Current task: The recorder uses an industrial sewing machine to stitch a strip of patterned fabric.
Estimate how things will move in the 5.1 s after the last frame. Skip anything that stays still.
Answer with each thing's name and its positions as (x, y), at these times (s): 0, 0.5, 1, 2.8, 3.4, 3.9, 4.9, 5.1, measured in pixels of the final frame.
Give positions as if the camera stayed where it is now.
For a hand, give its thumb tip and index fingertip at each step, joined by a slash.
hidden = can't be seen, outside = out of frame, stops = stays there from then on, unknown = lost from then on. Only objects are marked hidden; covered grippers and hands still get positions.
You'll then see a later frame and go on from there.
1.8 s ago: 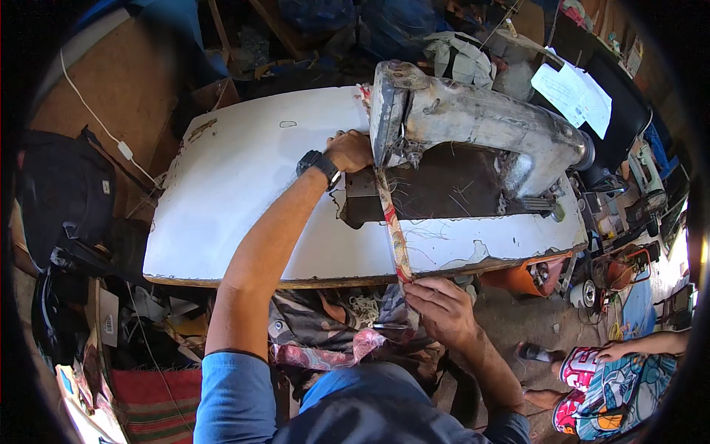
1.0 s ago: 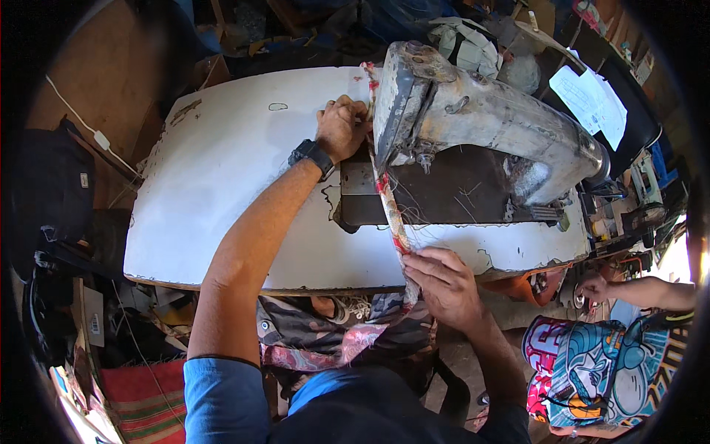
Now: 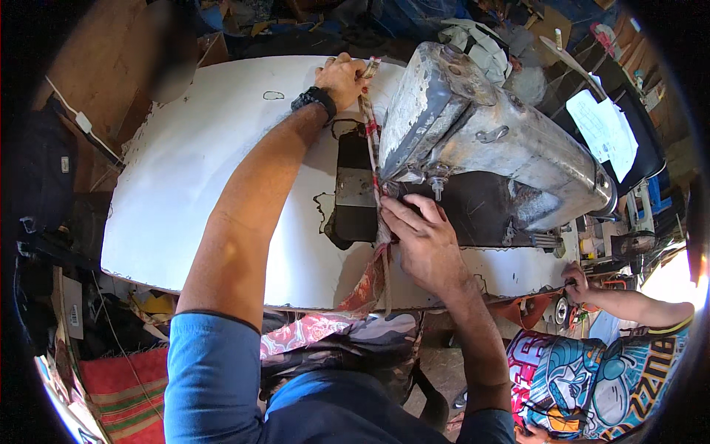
red patterned fabric strip: (382, 235) (359, 254) (351, 261) (394, 248) (386, 232) (384, 225) (356, 268) (350, 269)
white piping cord: (387, 277) (387, 263) (377, 266) hidden hidden (388, 281) (389, 273) (384, 265)
left hand: (364, 80)/(363, 73) (310, 160)/(300, 155) (333, 338)/(334, 323) (370, 151)/(372, 132) (369, 116)/(366, 107) (368, 91)/(365, 82) (263, 305)/(257, 306) (310, 323)/(310, 309)
right hand: (401, 238)/(386, 212) (407, 248)/(404, 234) (375, 340)/(369, 326) (400, 327)/(392, 319) (407, 283)/(396, 269) (398, 240)/(389, 223) (388, 330)/(391, 322) (366, 324)/(370, 302)

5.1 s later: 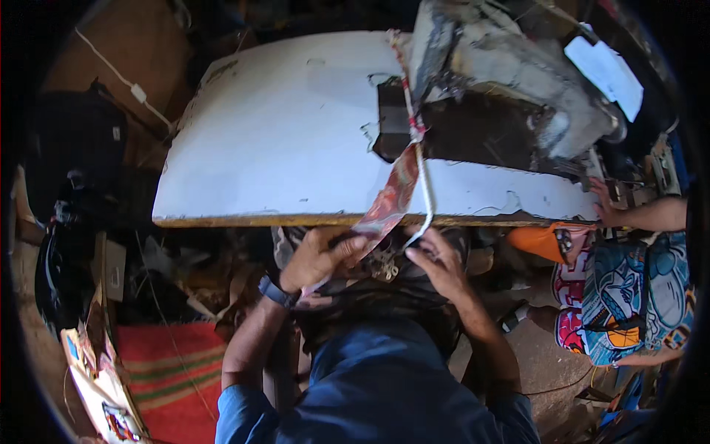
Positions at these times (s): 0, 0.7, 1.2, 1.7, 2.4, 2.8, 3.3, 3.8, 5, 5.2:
red patterned fabric strip: (396, 193) (427, 217) (434, 187) (427, 182) (427, 182) (427, 167) (428, 168) (415, 182) (397, 190) (397, 191)
white piping cord: (426, 194) (419, 329) hidden hidden hidden hidden hidden (423, 211) (427, 206) (427, 201)
left hand: (361, 243)/(360, 236) (421, 295)/(424, 282) (444, 299)/(442, 292) (401, 96)/(392, 86) (401, 90)/(404, 76) (403, 72)/(400, 64) (398, 54)/(396, 48) (393, 44)/(387, 40) (412, 160)/(413, 163) (410, 160)/(410, 162)
right hand: (413, 250)/(416, 232) (451, 310)/(454, 297) (447, 242)/(441, 223) (445, 246)/(439, 229) (449, 231)/(440, 215) (455, 201)/(438, 184) (444, 168)/(428, 151) (434, 160)/(425, 140) (439, 165)/(434, 157) (424, 155)/(420, 148)

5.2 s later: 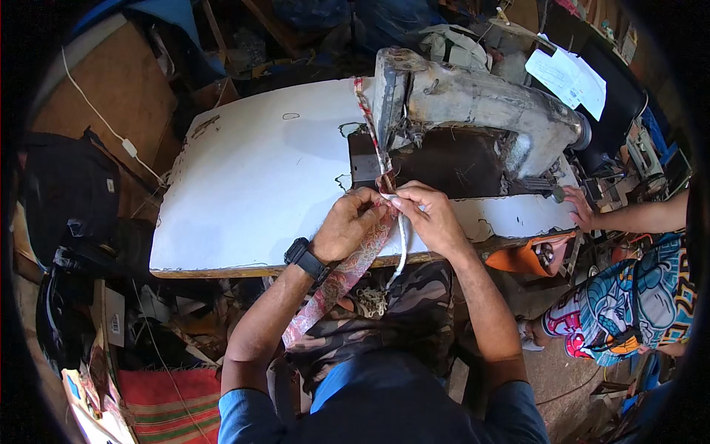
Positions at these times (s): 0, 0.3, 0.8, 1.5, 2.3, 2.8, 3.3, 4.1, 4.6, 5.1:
red patterned fabric strip: (374, 238) (375, 236) (361, 234) (382, 236) (393, 224) (396, 211) (397, 209) (396, 205) (392, 210) (381, 222)
white piping cord: (403, 244) (401, 244) (397, 229) (371, 265) (396, 287) (414, 302) hidden hidden (400, 252) (393, 239)
left hand: (382, 208)/(382, 210) (384, 199)/(380, 208) (368, 203)/(358, 195) (374, 230)/(379, 232) (397, 280)/(397, 277) (407, 267)/(408, 266) (368, 161)/(365, 162) (370, 136)/(370, 124) (369, 117)/(367, 109) (366, 107)/(361, 98)
right hand: (394, 202)/(390, 196) (389, 199)/(385, 198) (400, 274)/(402, 270) (356, 354)/(361, 349) (398, 250)/(392, 217) (408, 232)/(399, 217) (412, 249)/(400, 234) (412, 249)/(404, 222) (403, 223)/(397, 199) (402, 205)/(396, 181)

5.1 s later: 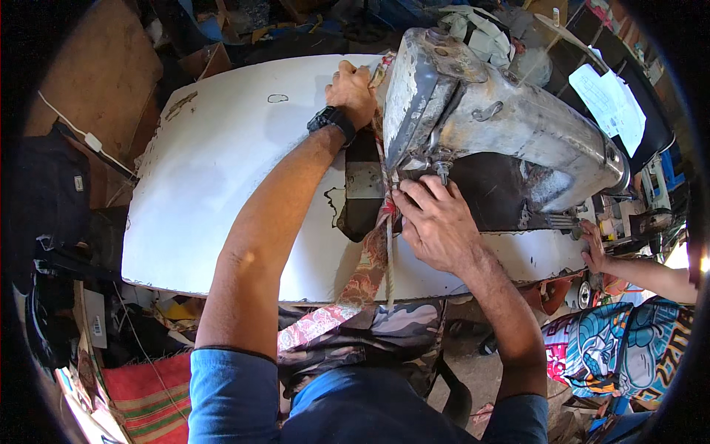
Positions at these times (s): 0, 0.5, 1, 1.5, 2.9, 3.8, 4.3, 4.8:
red patterned fabric strip: (377, 239) (367, 252) (383, 264) (402, 271) (401, 235) (392, 232) (376, 251) (374, 268)
white piping cord: (389, 261) (390, 257) (399, 300) hidden hidden (396, 266) (398, 260) (393, 286)
left hand: (373, 90)/(368, 78) (344, 169)/(334, 167) (379, 305)/(379, 300) (403, 325)/(403, 327) (374, 142)/(375, 131) (372, 98)/(370, 87) (363, 124)/(353, 126) (369, 313)/(365, 313)
right hand: (405, 225)/(401, 194) (414, 263)/(411, 243) (393, 370)/(388, 363) (429, 304)/(437, 286) (418, 277)/(408, 265) (407, 224)/(398, 206) (413, 219)/(407, 198) (396, 347)/(384, 338)

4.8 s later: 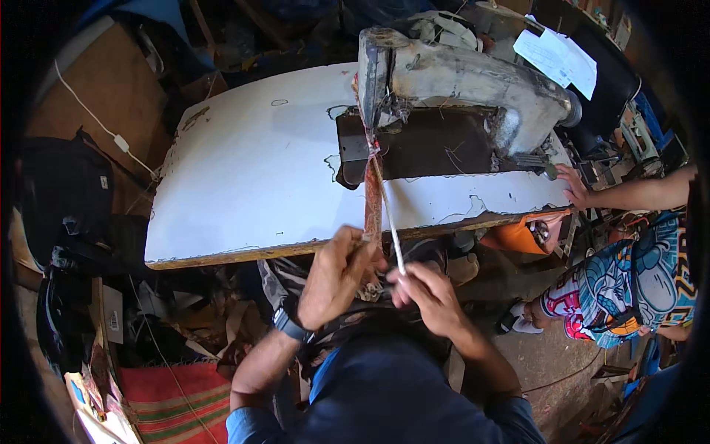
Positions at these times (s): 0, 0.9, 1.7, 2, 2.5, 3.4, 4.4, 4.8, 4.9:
red patterned fabric strip: (373, 211) (393, 201) (392, 201) (393, 199) (393, 192) (385, 191) (367, 215) (380, 240) (383, 242)
white piping cord: (392, 225) hidden hidden hidden hidden (396, 225) (400, 213) (385, 290) (386, 285)
left hand: (373, 246)/(370, 251) (410, 288)/(410, 289) (367, 127)/(364, 125) (361, 125)/(361, 114) (362, 109)/(358, 99) (352, 84)/(351, 75) (338, 278)/(331, 271) (384, 303)/(396, 282) (388, 302)/(392, 278)
right hand: (403, 281)/(391, 278) (409, 235)/(399, 217) (417, 245)/(405, 232) (417, 246)/(405, 230) (414, 224)/(400, 208) (399, 183)/(388, 169) (388, 269)/(389, 257) (386, 403)/(388, 392) (385, 403)/(389, 393)

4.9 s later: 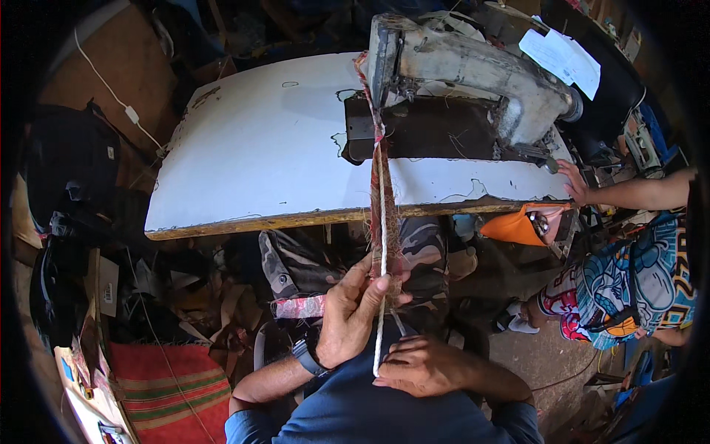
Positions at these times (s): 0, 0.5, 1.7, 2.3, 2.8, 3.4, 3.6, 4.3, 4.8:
red patterned fabric strip: (382, 216) (394, 199) (396, 206) (396, 186) (390, 189) (395, 179) (395, 176) (391, 176) (374, 194)
white piping cord: (383, 261) hidden hidden hidden hidden hidden hidden (398, 212) (393, 202)
left hand: (384, 276)/(390, 254) (406, 293)/(408, 290) (404, 295)/(407, 290) (374, 189)/(372, 191) (368, 119)/(364, 107) (364, 101)/(366, 93) (365, 95)/(365, 87) (357, 74)/(360, 65) (343, 73)/(332, 63)
right hand: (378, 385)/(382, 374) (400, 267)/(385, 239) (416, 237)/(406, 209) (416, 240)/(407, 225) (414, 241)/(405, 225) (418, 221)/(406, 204) (416, 207)/(402, 192) (405, 167)/(388, 151) (401, 158)/(388, 140)

